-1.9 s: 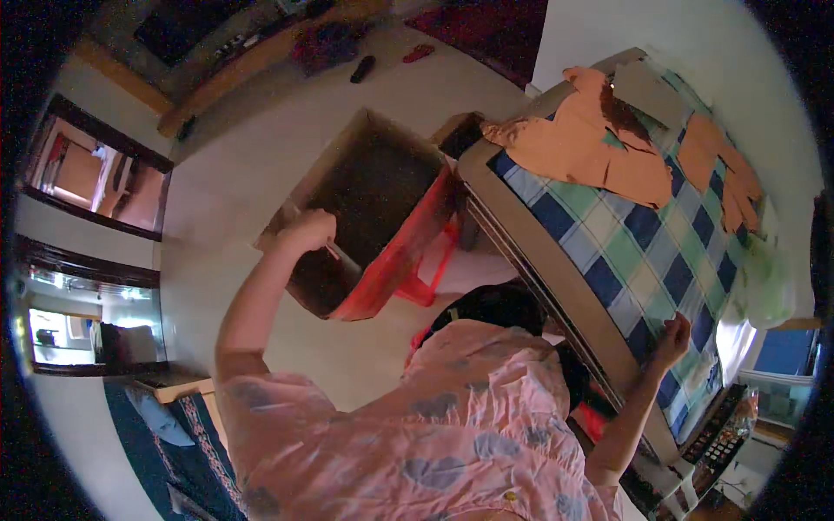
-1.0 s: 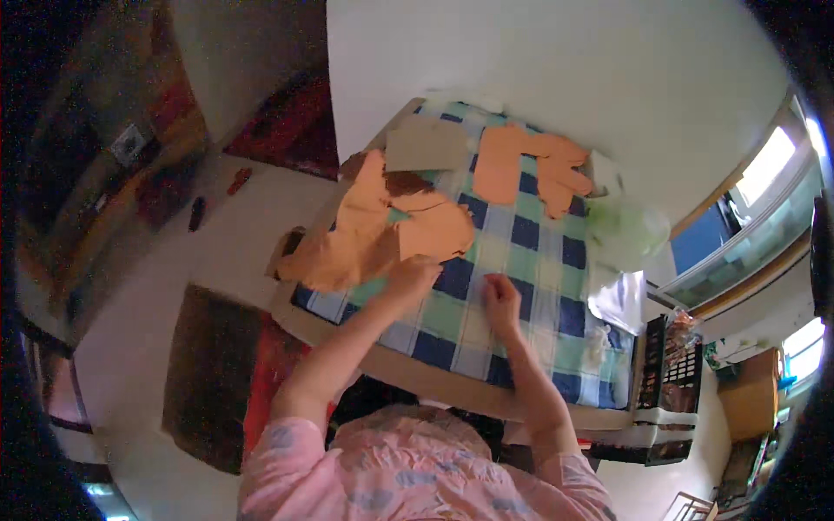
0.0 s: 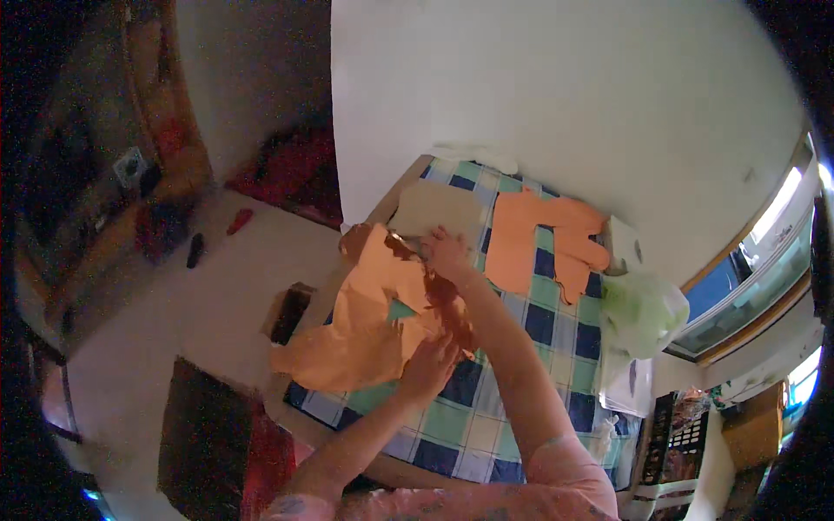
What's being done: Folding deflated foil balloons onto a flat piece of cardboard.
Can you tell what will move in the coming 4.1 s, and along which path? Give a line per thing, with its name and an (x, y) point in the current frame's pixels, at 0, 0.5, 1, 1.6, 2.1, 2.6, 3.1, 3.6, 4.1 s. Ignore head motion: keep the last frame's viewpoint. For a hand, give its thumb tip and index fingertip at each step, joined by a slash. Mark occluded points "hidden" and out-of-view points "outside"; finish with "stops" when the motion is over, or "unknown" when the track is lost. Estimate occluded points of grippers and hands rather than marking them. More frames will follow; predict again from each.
rose-gold foil letter A balloon: (384, 306) (397, 316) (407, 314) (386, 311) (223, 278) (421, 281) (512, 372) stops
left hand: (452, 366)/(456, 350) (446, 350)/(445, 343) (448, 342)/(441, 340) (401, 316)/(395, 306) (192, 279)/(169, 264) (460, 355)/(478, 341) (478, 455)/(496, 452) (299, 304)/(294, 302) (265, 270)/(259, 264)
right hand: (430, 257)/(425, 245) (495, 333)/(491, 324) (473, 360)/(467, 339) (460, 341)/(459, 322) (454, 340)/(455, 322) (512, 337)/(521, 322) (521, 425)/(525, 405) (534, 421)/(540, 402) (532, 424)/(540, 404)

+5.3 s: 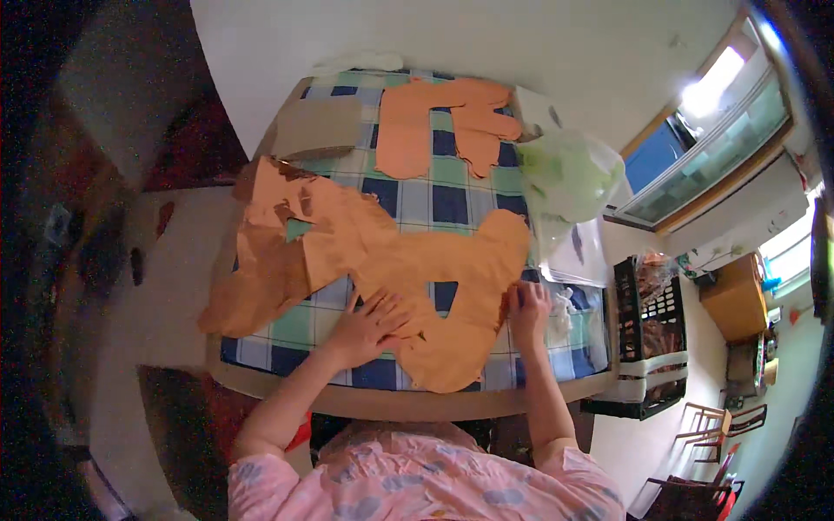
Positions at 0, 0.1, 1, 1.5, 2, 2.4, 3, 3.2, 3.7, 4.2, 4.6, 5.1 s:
rose-gold foil letter A balloon: (437, 267) (437, 269) (442, 275) (438, 270) (507, 239) stops
rose-gold foil letter Y balloon: (478, 130) (478, 130) (478, 130) (478, 130) (473, 130) (477, 125) (487, 80) (528, 50) (499, 132) (428, 273) (434, 280) (436, 276)
left hand: (395, 343)/(405, 315) (395, 343)/(405, 317) (388, 339)/(396, 319) (387, 338)/(394, 316) (406, 252)/(414, 235) (472, 203)/(476, 185) (471, 197)/(469, 177) (474, 196)/(472, 176) (437, 250)/(440, 227) (388, 322)/(389, 291) (428, 347)/(440, 321) (424, 324)/(430, 296)
right hand: (506, 295)/(514, 284) (517, 285)/(527, 284) (535, 247)/(543, 246) (502, 240)/(505, 226) (475, 171)/(477, 164) (478, 165)/(482, 168) (539, 62)/(539, 59) (552, 36)/(565, 25) (519, 183)/(513, 161) (431, 396)/(421, 362) (491, 289)/(499, 264) (489, 278)/(494, 255)

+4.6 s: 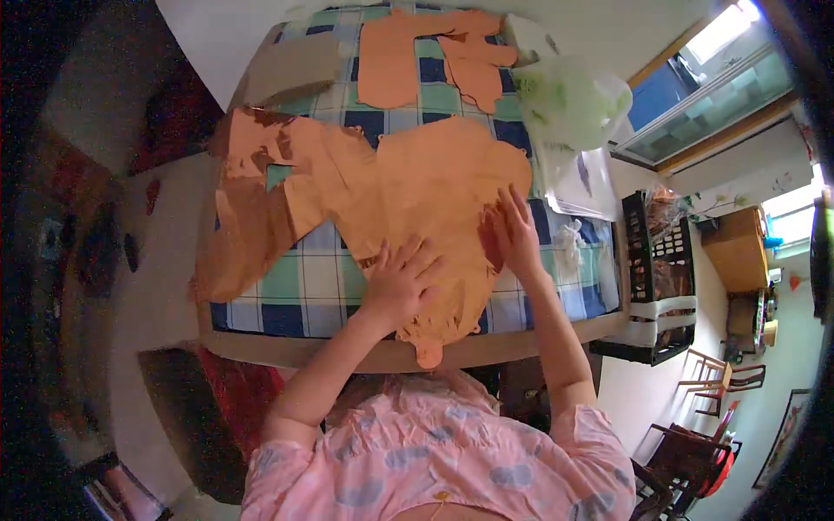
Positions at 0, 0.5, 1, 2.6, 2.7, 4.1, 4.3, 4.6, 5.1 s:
long rose-gold foil letter balloon: (388, 59) (388, 59) (389, 58) (382, 56) (382, 55) (377, 46) outside outside outside
left hand: (428, 289)/(439, 260) (422, 264)/(426, 233) (385, 121)/(385, 116) (378, 93)/(374, 95) (377, 93)/(374, 94) (386, 111)/(389, 95) (377, 117)/(382, 102) (395, 105)/(402, 88) outside
right hand: (493, 223)/(500, 195) (490, 211)/(495, 185) (407, 119)/(395, 103) (402, 83)/(405, 85) (402, 84)/(405, 85) (407, 64)/(412, 56) outside outside outside

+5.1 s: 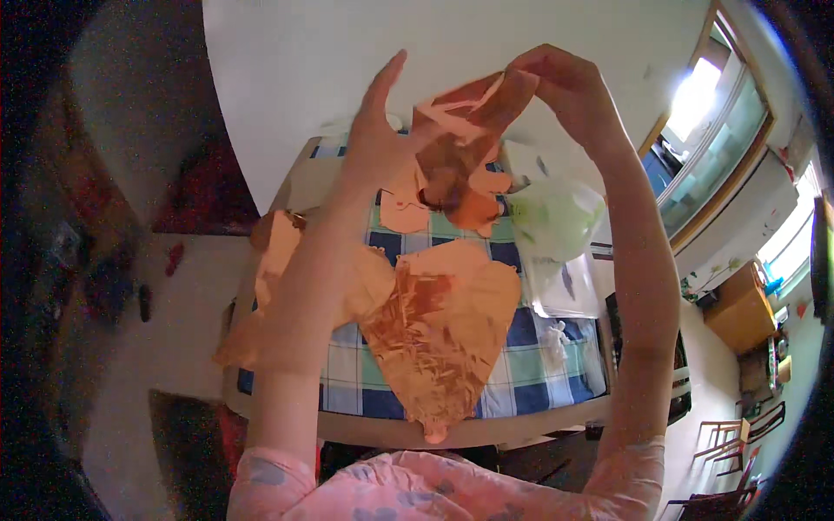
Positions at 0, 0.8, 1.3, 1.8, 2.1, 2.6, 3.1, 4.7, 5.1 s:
long rose-gold foil letter balloon: (459, 130) (314, 240) (365, 237) (416, 255) (420, 275) (435, 276) (437, 272) (477, 214) (446, 318)
left hand: (444, 130)/(413, 64) (280, 219)/(265, 201) (343, 212)/(338, 198) (409, 204)/(412, 184) (420, 226)/(423, 205) (421, 189)/(416, 175) (408, 166)/(406, 165) (458, 203)/(462, 187) (416, 390)/(432, 375)
right hand: (525, 78)/(516, 68) (466, 231)/(464, 224) (454, 165)/(452, 160) (454, 165)/(434, 146) (486, 186)/(455, 157) (488, 173)/(482, 122) (509, 157)/(515, 143) (498, 247)/(503, 243) (475, 269)/(477, 251)

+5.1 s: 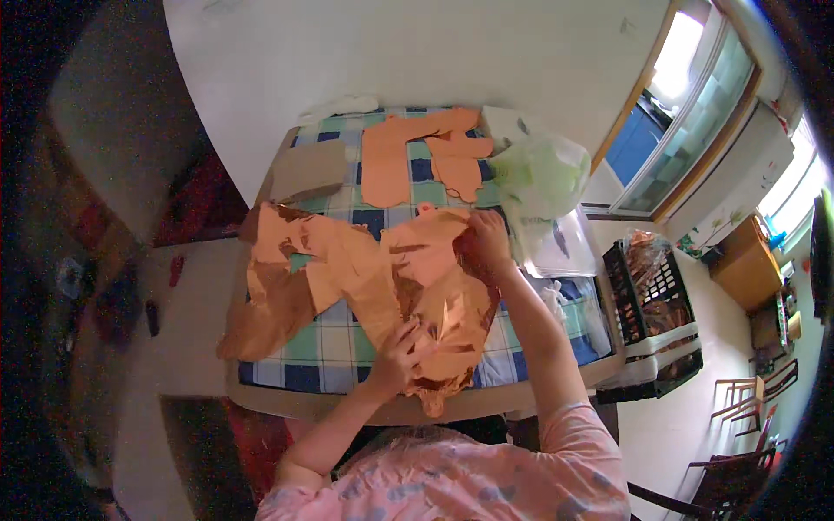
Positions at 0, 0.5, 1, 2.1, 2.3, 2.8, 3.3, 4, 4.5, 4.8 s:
left hand: (417, 362)/(431, 345) (425, 370)/(436, 360) (423, 366)/(431, 355) (414, 358)/(429, 341) (409, 357)/(427, 343) (408, 364)/(423, 353) (442, 337)/(441, 310) (434, 322)/(429, 296) (407, 313)/(397, 286) (412, 316)/(404, 288)
right hand: (466, 235)/(466, 216) (474, 211)/(486, 208) (447, 196)/(456, 189) (481, 303)/(482, 283) (483, 303)/(479, 283) (483, 303)/(477, 284) (485, 303)/(480, 283) (488, 290)/(496, 277) stops

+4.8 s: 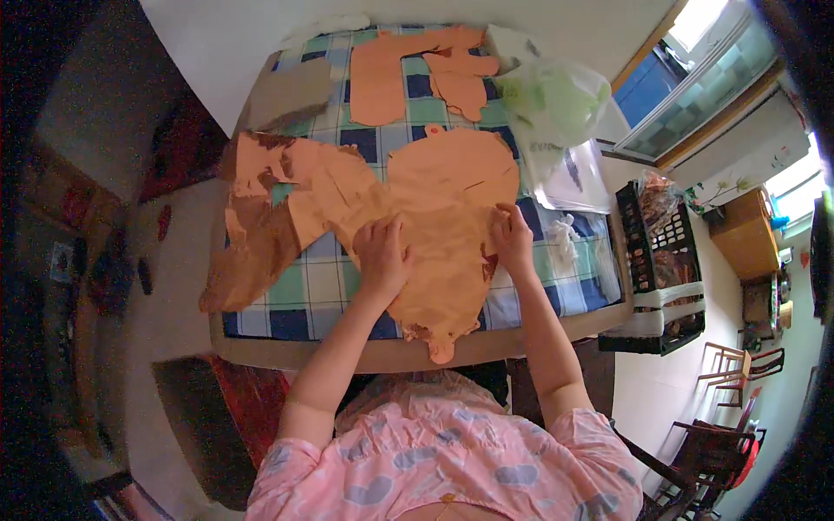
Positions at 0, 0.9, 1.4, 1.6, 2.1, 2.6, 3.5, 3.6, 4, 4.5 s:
long rose-gold foil letter balloon: (444, 224) (445, 223) (444, 219) (443, 216) (439, 216) (442, 209) (445, 213) (448, 210) (442, 207) (443, 198)
left hand: (409, 248)/(400, 218) (467, 283)/(474, 251) (455, 284)/(459, 254) (455, 284)/(458, 255) (454, 285)/(454, 258) (458, 244)/(464, 222) (446, 249)/(448, 222) (449, 248)/(451, 221) (449, 246)/(449, 219) (454, 243)/(455, 216)
right hand: (495, 220)/(500, 209) (494, 219)/(501, 206) (495, 220)/(500, 204) (491, 219)/(491, 201) (466, 259)/(460, 232) (467, 261)/(463, 236) (498, 161)/(513, 161) (502, 157)/(517, 158) (482, 124)/(496, 133) (483, 207)/(487, 191)

